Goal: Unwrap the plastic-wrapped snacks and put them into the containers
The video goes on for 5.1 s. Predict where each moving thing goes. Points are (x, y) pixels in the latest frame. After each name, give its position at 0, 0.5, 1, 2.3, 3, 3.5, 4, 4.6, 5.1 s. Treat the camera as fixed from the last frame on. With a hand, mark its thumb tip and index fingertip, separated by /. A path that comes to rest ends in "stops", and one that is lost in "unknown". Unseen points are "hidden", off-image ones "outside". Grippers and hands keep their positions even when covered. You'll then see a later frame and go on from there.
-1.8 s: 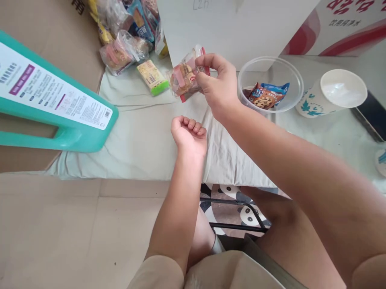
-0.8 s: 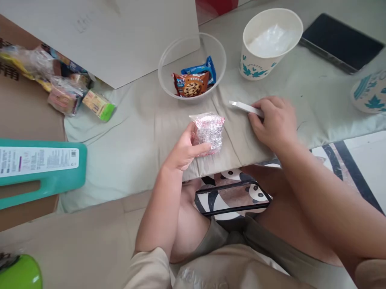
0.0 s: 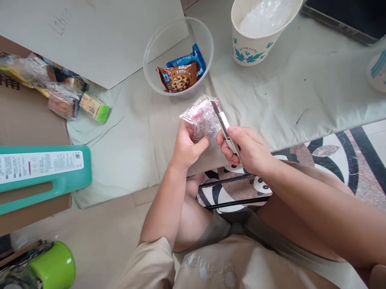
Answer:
red snack packet: (203, 122) (197, 121) (176, 114) (209, 122) (213, 128) stops
clear plastic wrap: (201, 118) (194, 118) (173, 113) (206, 120) (210, 126) (205, 126) (203, 128) (209, 129) (212, 126)
white utility knife: (227, 132) (210, 143) (203, 143) (261, 98) stops
left hand: (211, 137)/(198, 118) (205, 139)/(194, 119) (192, 132)/(171, 103) (205, 125)/(188, 121) (211, 130)/(210, 131) (185, 120)/(184, 126) (166, 125)/(162, 119) (189, 131)/(189, 127) (178, 125)/(180, 127)
right hand: (220, 126)/(217, 145) (207, 139)/(208, 153) (201, 145)/(204, 159) (231, 125)/(221, 110) (223, 127)/(217, 117) (227, 121)/(223, 121) (246, 112)/(243, 119) (225, 131)/(222, 120) (260, 110)/(256, 106)

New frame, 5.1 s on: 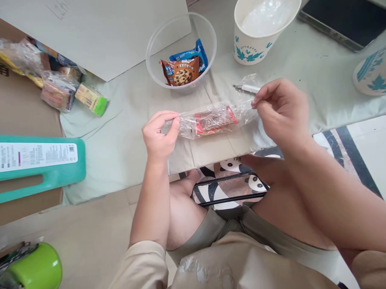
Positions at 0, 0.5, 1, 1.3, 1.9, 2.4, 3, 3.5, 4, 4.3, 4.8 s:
red snack packet: (215, 121) (216, 122) (215, 124) (214, 123) (208, 127) (217, 109) (228, 33) (156, 28) (174, 41) stops
clear plastic wrap: (212, 120) (214, 133) (218, 145) (213, 147) (207, 152) (207, 144) (212, 141) (208, 135) (209, 133) (203, 136) (201, 138)
left hand: (179, 118)/(181, 120) (194, 169)/(195, 161) (198, 153)/(195, 152) (188, 130)/(190, 127) (180, 107)/(177, 118) (178, 117)/(177, 121) (176, 115)/(179, 122) (178, 114)/(180, 122) (180, 114)/(181, 123) (183, 116)/(181, 118) (173, 120)/(162, 122)
right hand: (258, 106)/(254, 102) (263, 127)/(268, 142) (243, 125)/(240, 118) (231, 127)/(226, 114) (217, 134)/(205, 117) (225, 112)/(212, 101) (241, 16)/(224, 33) (155, 11)/(156, 14) outside (219, 105)/(213, 94) (223, 135)/(210, 119)

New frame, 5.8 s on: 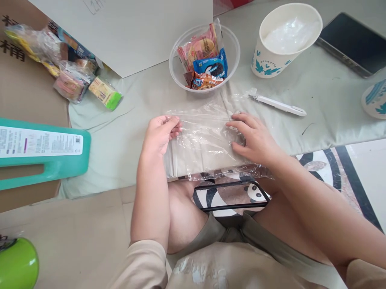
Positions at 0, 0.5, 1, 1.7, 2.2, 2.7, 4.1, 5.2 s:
clear plastic wrap: (208, 140) (205, 138) (214, 134) (214, 128) (203, 120) (205, 125) (213, 126) (216, 126)
left hand: (181, 112)/(175, 119) (177, 104)/(172, 113) (172, 98)/(170, 108) (148, 99)/(149, 107) (131, 101)/(140, 104) unknown
right hand: (234, 142)/(225, 126) (233, 141)/(225, 126) (253, 120)/(254, 103) (266, 101)/(268, 102) (244, 114)/(253, 110) (253, 113)/(244, 109) (255, 149)/(244, 153) (247, 153)/(247, 151)

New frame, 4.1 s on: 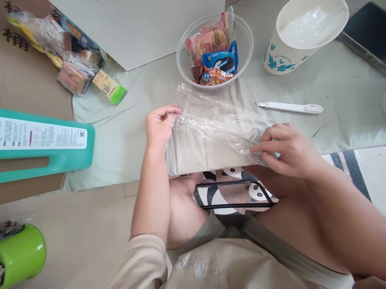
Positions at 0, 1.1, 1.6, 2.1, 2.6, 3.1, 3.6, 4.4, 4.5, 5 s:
clear plastic wrap: (220, 124) (223, 124) (222, 125) (228, 130) (233, 144) (240, 127) (237, 133) (236, 140) (235, 140) (218, 129)
left hand: (176, 117)/(180, 113) (190, 114)/(188, 99) (196, 137)/(191, 104) (188, 130)/(194, 117) (193, 140)/(201, 129) (210, 115)/(213, 113) (229, 117)/(226, 120) (219, 131)/(219, 129) (216, 128)/(216, 126) (198, 112)/(192, 112)
right hand: (263, 149)/(251, 153) (255, 153)/(254, 151) (256, 154)/(246, 147) (263, 143)/(252, 146) (238, 131)/(238, 125) (246, 124)/(254, 129) (241, 140)/(253, 139) (259, 112)/(268, 103) (263, 110)/(268, 101) (239, 132)/(241, 144)

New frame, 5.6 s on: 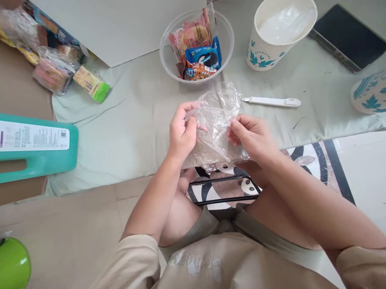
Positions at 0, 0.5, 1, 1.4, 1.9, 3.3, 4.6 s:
clear plastic wrap: (215, 127) (215, 122) (198, 115) (206, 124) (213, 123) (218, 138) (223, 111)
left hand: (199, 110)/(197, 109) (198, 108)/(197, 103) (175, 103)/(162, 87) (189, 104)/(183, 93) (198, 110)/(194, 96) (195, 107)/(171, 83) (209, 119)/(210, 112)
right hand: (224, 117)/(228, 133) (243, 99)/(242, 114) (220, 130)/(225, 146) (226, 125)/(231, 133) (223, 128)/(231, 138) (222, 133)/(230, 130) (231, 120)/(226, 113)

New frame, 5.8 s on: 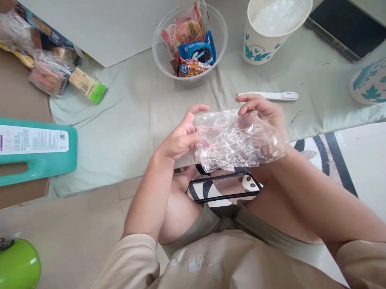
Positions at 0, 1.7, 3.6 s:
clear plastic wrap: (235, 139) (212, 96) (217, 128)
left hand: (212, 139)/(209, 108) (205, 114)/(193, 97) (196, 117)/(194, 125)
right hand: (239, 112)/(239, 118) (227, 115)/(229, 115) (241, 106)/(235, 123)

